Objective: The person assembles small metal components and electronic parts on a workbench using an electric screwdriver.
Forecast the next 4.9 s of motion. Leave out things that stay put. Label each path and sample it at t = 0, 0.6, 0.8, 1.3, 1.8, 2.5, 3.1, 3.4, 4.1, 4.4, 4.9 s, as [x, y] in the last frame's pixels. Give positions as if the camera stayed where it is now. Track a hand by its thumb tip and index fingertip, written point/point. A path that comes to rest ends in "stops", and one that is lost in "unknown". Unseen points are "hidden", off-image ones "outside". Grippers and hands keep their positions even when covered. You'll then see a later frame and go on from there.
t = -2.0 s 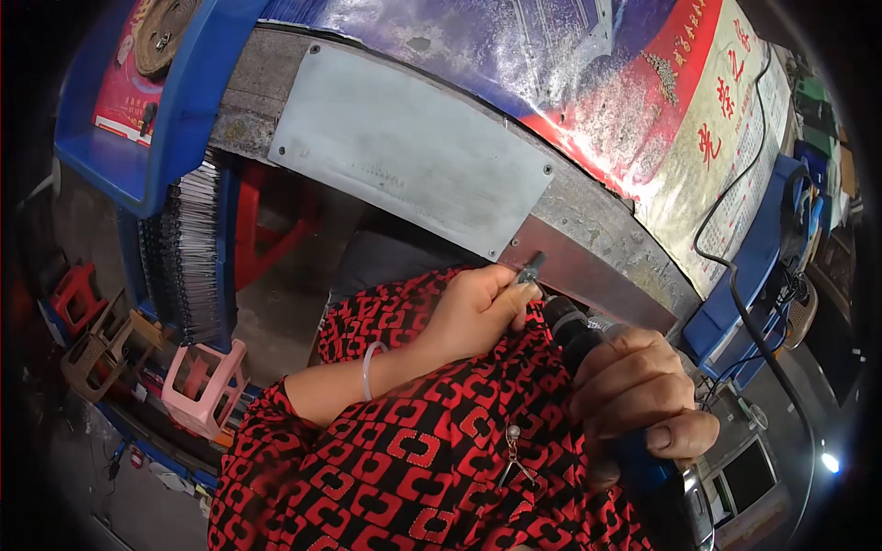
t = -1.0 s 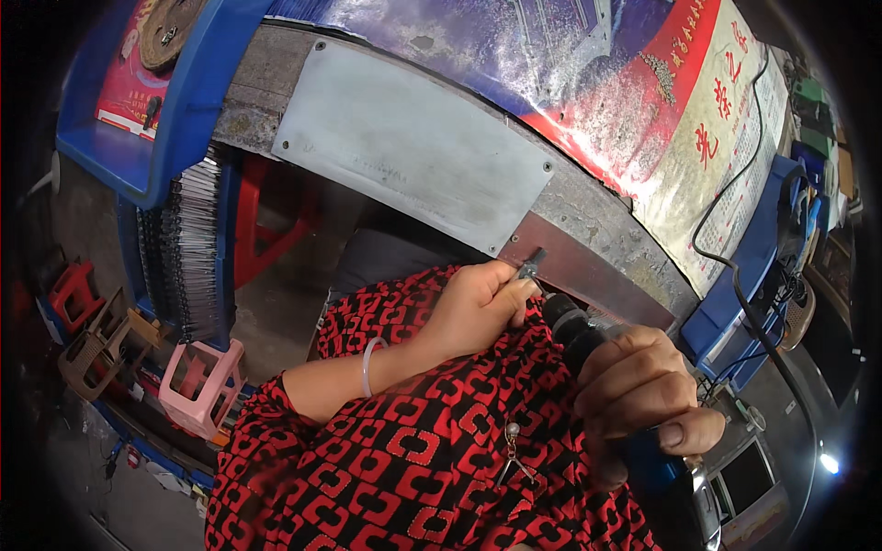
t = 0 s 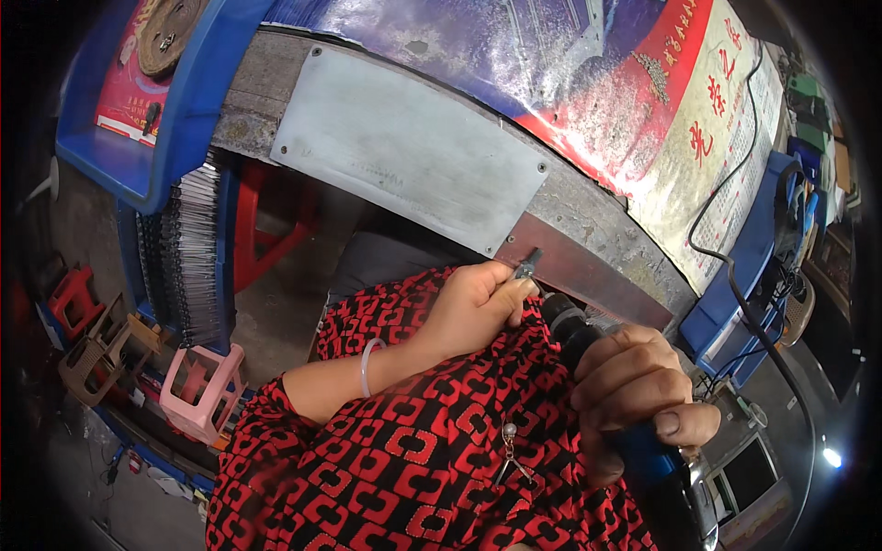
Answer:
blue and black electric screwdriver: [637, 444] [632, 436] [687, 401] [594, 222] [616, 233] [616, 233] [616, 233] [616, 233] [616, 233] [616, 233] [628, 251]
metal drawing compass: [522, 273] [518, 273] [516, 267] [528, 266] [522, 267] [498, 291] [503, 295] [465, 303] [351, 251] [153, 236] [149, 123]
left hand: [526, 285]/[529, 303] [524, 284]/[525, 302] [520, 277]/[525, 294] [524, 288]/[529, 273] [519, 270]/[524, 266] [488, 295]/[500, 283] [491, 302]/[504, 291] [473, 281]/[487, 321] [310, 285]/[362, 223] [141, 241]/[155, 210] [144, 115]/[147, 120]
right hand: [587, 465]/[667, 423] [574, 464]/[651, 408] [647, 444]/[716, 349] [562, 237]/[610, 198] [490, 307]/[494, 315] [465, 330]/[467, 336] [539, 296]/[525, 278] [494, 275]/[478, 277] [442, 264]/[435, 246] [351, 304]/[336, 258] [626, 255]/[634, 229]

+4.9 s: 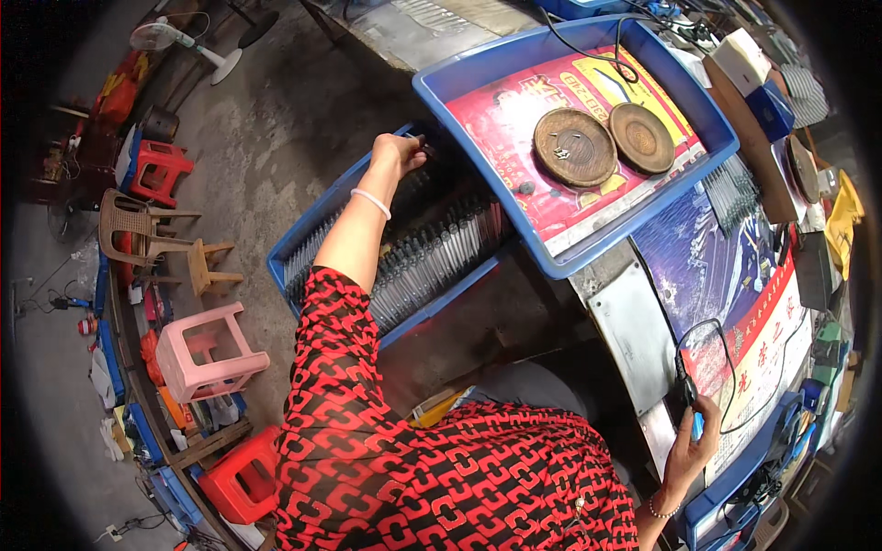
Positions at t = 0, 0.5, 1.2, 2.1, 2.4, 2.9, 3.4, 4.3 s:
blue and black electric screwdriver: [692, 413] [691, 412] [687, 407] [718, 468] [726, 493] [749, 483] [728, 511] [725, 497]
left hand: [421, 136]/[421, 143] [425, 141]/[427, 144] [422, 143]/[423, 149] [419, 155]/[427, 146] [404, 149]/[412, 137] [577, 339]/[603, 341] [732, 194]/[737, 192] [719, 174]/[727, 171]
right hand: [692, 414]/[700, 401] [688, 412]/[702, 396] [677, 419]/[705, 384] [704, 462]/[726, 436] [747, 492]/[750, 470] [755, 495]/[762, 464] [726, 524]/[737, 496] [722, 507]/[735, 478]

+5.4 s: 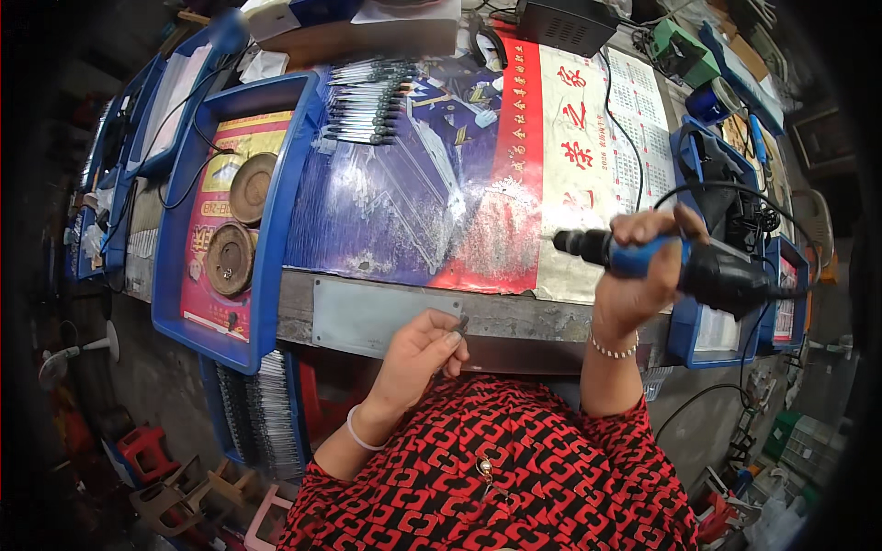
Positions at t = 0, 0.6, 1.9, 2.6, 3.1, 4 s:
blue and black electric screwdriver: [655, 262] [584, 125] [648, 392] [636, 433] [617, 444] [600, 478]
metal drawing compass: [456, 333] [453, 328] [462, 328] [473, 344] [476, 354] [475, 357]
left hand: [452, 335]/[457, 328] [448, 327]/[456, 327] [448, 297]/[480, 303] [460, 318]/[498, 337] [463, 327]/[500, 349] [462, 331]/[488, 351]
right hand: [667, 243]/[686, 206] [566, 98]/[587, 84] [684, 442]/[719, 329] [660, 491]/[717, 385] [628, 502]/[690, 409] [585, 536]/[654, 463]

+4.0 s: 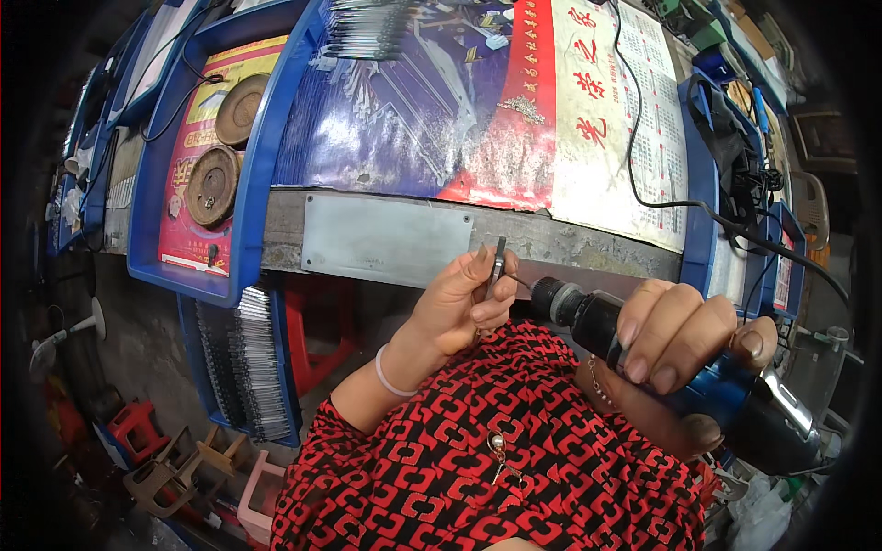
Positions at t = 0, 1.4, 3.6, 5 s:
blue and black electric screwdriver: [696, 375] [649, 362] [524, 278] [566, 355]
metal drawing compass: [493, 273] [473, 315] [491, 303] [501, 304]
left hand: [478, 242]/[508, 267] [480, 320]/[470, 319] [495, 301]/[501, 326] [506, 311]/[512, 330]
right hand: [678, 462]/[759, 340] [654, 403]/[671, 326] [506, 310]/[508, 271] [557, 415]/[575, 353]

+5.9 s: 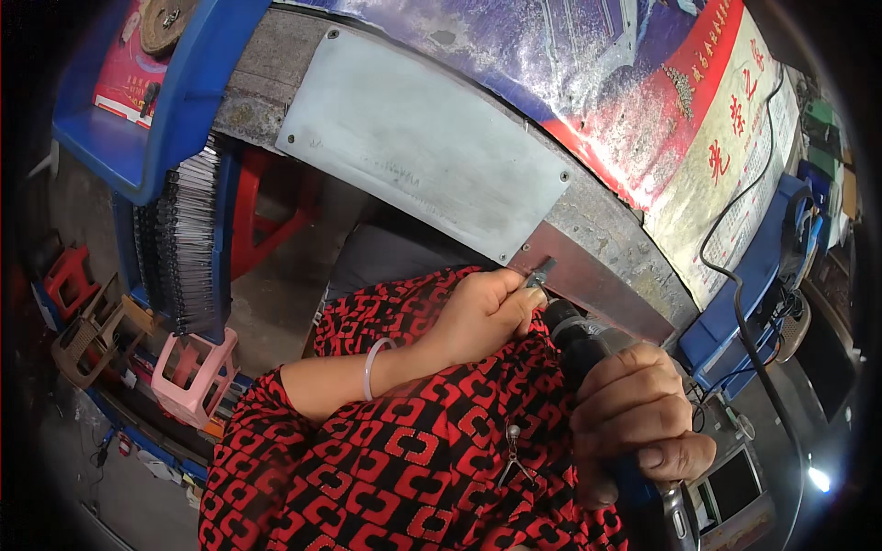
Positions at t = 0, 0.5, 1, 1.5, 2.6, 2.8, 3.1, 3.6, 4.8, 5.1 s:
blue and black electric screwdriver: [631, 461] [644, 459] [637, 468] [666, 446] [636, 458] [634, 459] [646, 460] [624, 465] [631, 463] [719, 375]
left hand: [539, 293]/[531, 317] [537, 290]/[535, 315] [536, 292]/[538, 311] [540, 295]/[531, 322] [536, 296]/[537, 315] [536, 294]/[538, 314] [537, 293]/[539, 312] [536, 291]/[528, 319] [537, 291]/[536, 312] [538, 289]/[550, 308]
right hand: [578, 492]/[650, 457] [594, 508]/[680, 462] [587, 503]/[664, 459] [634, 493]/[705, 444] [596, 486]/[654, 447] [597, 491]/[655, 451] [602, 506]/[686, 460] [579, 494]/[640, 455] [579, 499]/[659, 453] [698, 410]/[740, 307]

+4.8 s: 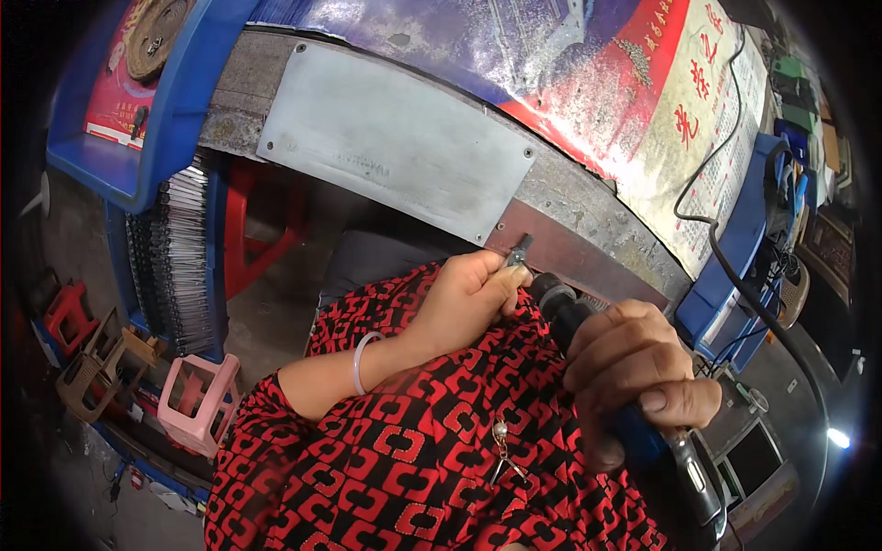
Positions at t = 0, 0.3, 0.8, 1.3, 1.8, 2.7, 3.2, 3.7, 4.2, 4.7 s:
blue and black electric screwdriver: [634, 424] [715, 322] [618, 185] [613, 200] stops
metal drawing compass: [514, 259] [510, 268] [526, 261] [529, 262] [522, 274] [510, 276] [528, 265] [509, 238] [439, 271] [411, 278]
left hand: [520, 272]/[523, 294] [519, 268]/[535, 286] [532, 270]/[542, 255] [537, 265]/[542, 251] [521, 269]/[531, 254] [525, 261]/[528, 265] [551, 242]/[553, 242] [500, 254]/[500, 255] [431, 276]/[441, 305] [414, 259]/[443, 276]
right hand: [582, 468]/[660, 403] [696, 355]/[721, 245] [582, 222]/[623, 197] [516, 295]/[520, 310] [505, 304]/[502, 317] [514, 292]/[503, 306] [533, 283]/[513, 288] [586, 231]/[558, 212] [467, 254]/[451, 251] [452, 236]/[440, 232]

